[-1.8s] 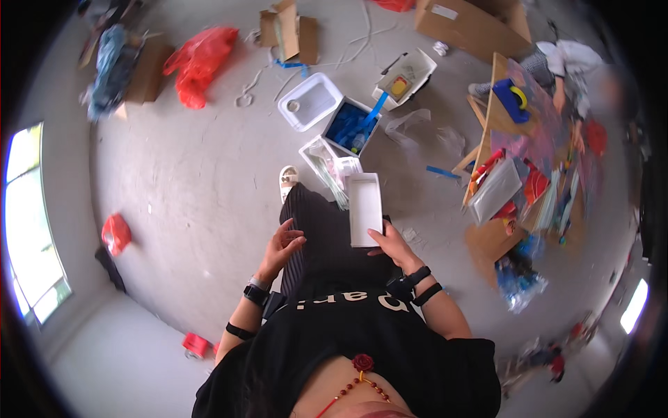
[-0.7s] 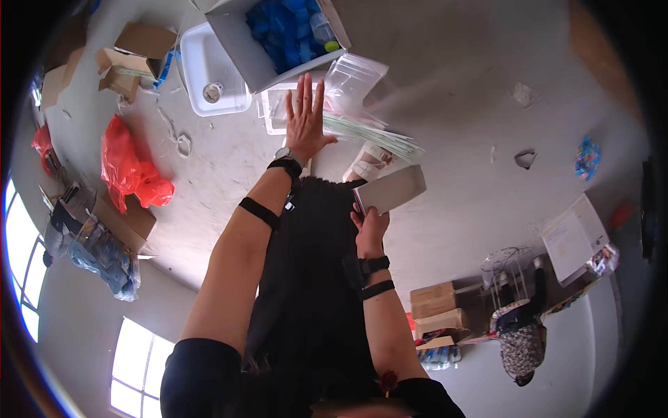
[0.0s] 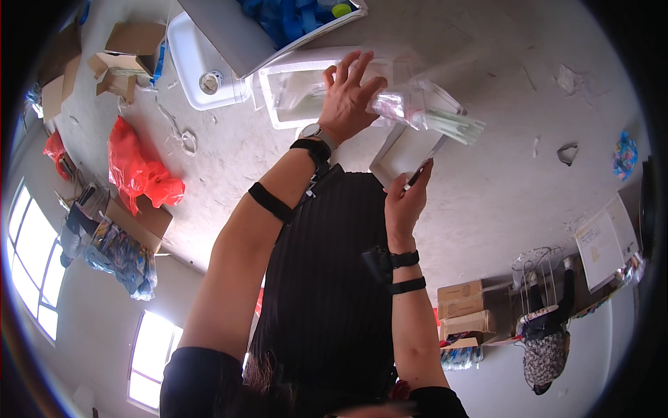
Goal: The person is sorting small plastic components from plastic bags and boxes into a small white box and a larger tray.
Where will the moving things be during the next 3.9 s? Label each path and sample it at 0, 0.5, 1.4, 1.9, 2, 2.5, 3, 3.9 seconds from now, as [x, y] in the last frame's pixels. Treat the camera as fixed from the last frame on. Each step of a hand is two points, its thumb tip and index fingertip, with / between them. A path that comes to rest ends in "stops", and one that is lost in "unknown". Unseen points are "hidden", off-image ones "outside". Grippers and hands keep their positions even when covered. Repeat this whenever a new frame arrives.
small white cardboard box: [405, 155] [432, 142] outside [285, 16] stops
plastic-wrapped bundle of green stems: [402, 108] [324, 59] [339, 154] [319, 120] [328, 113] [263, 127] [202, 188] [191, 233]
left hand: [379, 109]/[383, 82] [336, 81]/[321, 65] [339, 140]/[332, 120] [325, 115]/[308, 96] [328, 111]/[312, 92] [288, 124]/[277, 107] [186, 204]/[178, 189] [196, 214]/[186, 200]
right hand: [404, 177]/[428, 158] [415, 173]/[429, 160] outside [410, 143]/[395, 136] [361, 166]/[346, 158] [343, 138]/[337, 123] [343, 136]/[343, 122] [307, 133]/[307, 131]

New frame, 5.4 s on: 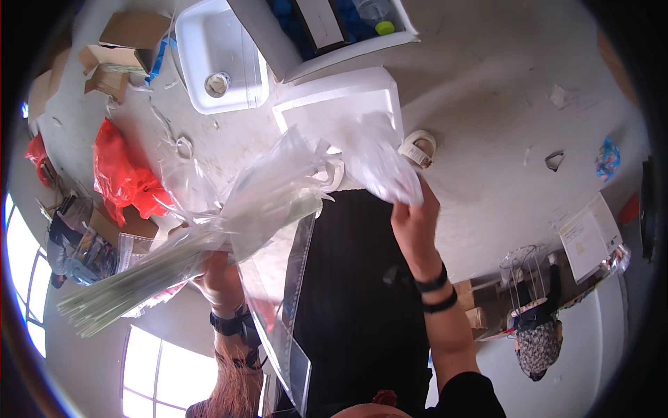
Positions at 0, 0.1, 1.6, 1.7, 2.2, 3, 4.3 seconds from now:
small white cardboard box: [319, 21] [319, 21] [319, 21] [319, 21] [319, 21] [314, 7] [283, 191]
plastic-wrapped bundle of green stems: [214, 232] [223, 218] [380, 159] [368, 132] stops
translucent bag of small components: [381, 159] [408, 180] [492, 206] [498, 204] [498, 194] [493, 200] outside
left hand: [221, 244]/[196, 224] [221, 226]/[207, 205] [355, 158]/[376, 123] [347, 161]/[375, 120] outside [336, 23]/outside [239, 204]/[273, 192]
right hand: [396, 184]/[400, 172] [428, 210]/[433, 202] [511, 241]/[502, 245] [518, 241]/[508, 246] [523, 246]/[515, 245] [510, 252]/[511, 245] outside

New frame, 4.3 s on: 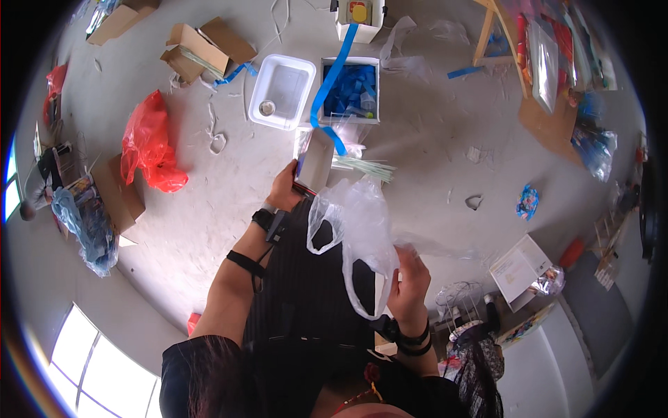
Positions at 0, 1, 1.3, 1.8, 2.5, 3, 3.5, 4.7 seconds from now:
small white cardboard box: [314, 161] [322, 191] [342, 191] [383, 191] [395, 188] [402, 190] [410, 191] [463, 330]
translucent bag of small components: [355, 225] [459, 251] [457, 221] [363, 137] [455, 156] [459, 157] [464, 161] [492, 270]
long blue ribbon strip: [329, 84] [386, 67] [392, 62] [396, 81] [349, 46] stops
left hand: [295, 159]/[312, 158] [299, 209]/[361, 170] [317, 180]/[374, 181] [344, 182]/[368, 171] [411, 127]/[413, 119] [418, 129]/[416, 122] [417, 131]/[418, 124] [443, 212]/[459, 237]
right hand: [389, 265]/[388, 245] [461, 251]/[457, 249] [460, 229]/[453, 218] [411, 187]/[416, 173] [408, 187]/[419, 181] [416, 187]/[422, 179] [430, 185]/[426, 183] [470, 318]/[477, 295]

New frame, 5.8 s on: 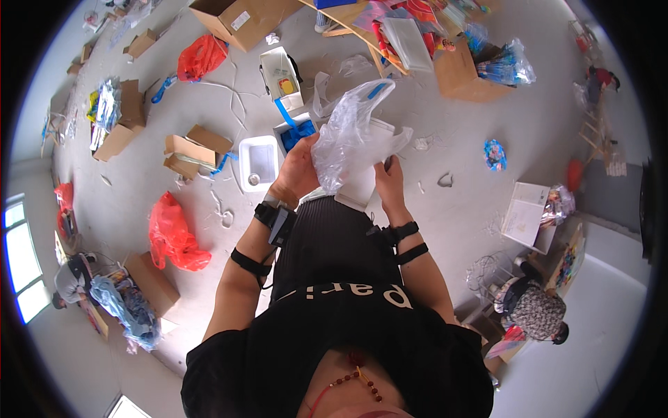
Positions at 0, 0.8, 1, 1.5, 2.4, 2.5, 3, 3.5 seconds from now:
small white cardboard box: [365, 165] [370, 151] [380, 161] [392, 153] [408, 154] [403, 159] [385, 154] [330, 175]
translucent plastic bag with handles: [347, 136] [318, 162] [318, 172] [348, 182] [375, 197] [376, 199] [354, 199] [308, 213]
left hand: [313, 135]/[338, 133] [298, 146]/[316, 144] [295, 153]/[315, 151] [326, 159]/[340, 163] [359, 182]/[367, 186] [361, 182]/[369, 186] [336, 184]/[347, 188] [302, 193]/[312, 201]
right hand: [373, 160]/[377, 156] [382, 143]/[389, 135] [391, 150]/[404, 139] [405, 146]/[408, 113] [393, 158]/[403, 136] [396, 154]/[400, 141] [383, 146]/[383, 135] [337, 174]/[330, 163]

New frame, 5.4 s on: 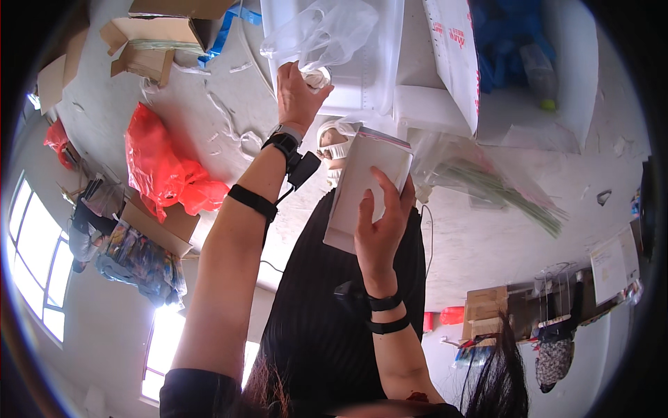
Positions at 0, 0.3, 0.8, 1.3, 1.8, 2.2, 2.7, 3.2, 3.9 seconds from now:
small white cardboard box: [367, 191] [358, 192] [351, 202] [355, 205] [358, 205] [348, 202] [355, 193] [295, 225] [422, 196]
translucent bag of small components: [381, 123] [369, 124] [360, 131] [373, 133] [375, 135] [370, 131] [374, 119] [350, 138] [326, 126]
translucent plastic bag with handles: [324, 31] [320, 26] [321, 25] [324, 25] [332, 25] [343, 21] [333, 20] stops
roll of tape: [315, 77] [314, 75] [325, 72] [304, 72] [306, 62] [308, 54] [311, 46] stops
left hand: [330, 88]/[303, 60] [327, 86]/[303, 65] [335, 82]/[308, 60] [321, 75]/[287, 51] [290, 59]/[276, 50] [337, 19]/[328, 13] [305, 74]/[310, 62] [326, 76]/[379, 93] [271, 83]/[302, 77]
right hand: [371, 195]/[377, 172] [359, 197]/[363, 173] [350, 207]/[354, 181] [356, 210]/[361, 184] [356, 210]/[361, 184] [352, 208]/[356, 182] [369, 211]/[359, 177] [327, 237]/[312, 220] [433, 215]/[492, 197]

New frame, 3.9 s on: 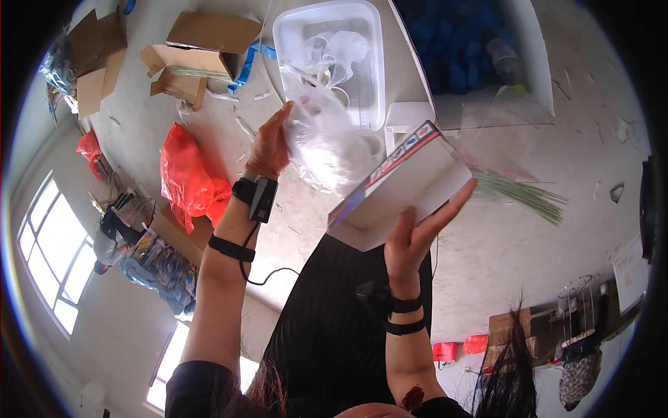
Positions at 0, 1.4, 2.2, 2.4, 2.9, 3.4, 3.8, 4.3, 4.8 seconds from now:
small white cardboard box: [401, 188] [411, 179] [410, 176] [409, 175] [412, 174] [416, 169] stops
translucent bag of small components: [327, 141] [394, 218] [405, 204] [398, 209] [402, 204] [403, 208] [394, 216] [386, 228] [342, 227]
left hand: [283, 107]/[307, 102] [371, 203]/[369, 168] [374, 220]/[388, 193] [374, 203]/[373, 182] [374, 220]/[385, 205] [367, 239]/[384, 235] [365, 264]/[386, 259] [363, 298]/[378, 298] [288, 230]/[290, 197]
right hand: [412, 205]/[468, 183] [420, 195]/[437, 178] [425, 201]/[430, 173] [422, 204]/[428, 176] [424, 196]/[441, 169] [428, 195]/[442, 165] [423, 195]/[439, 167] [420, 190]/[434, 168] [427, 189]/[443, 164]

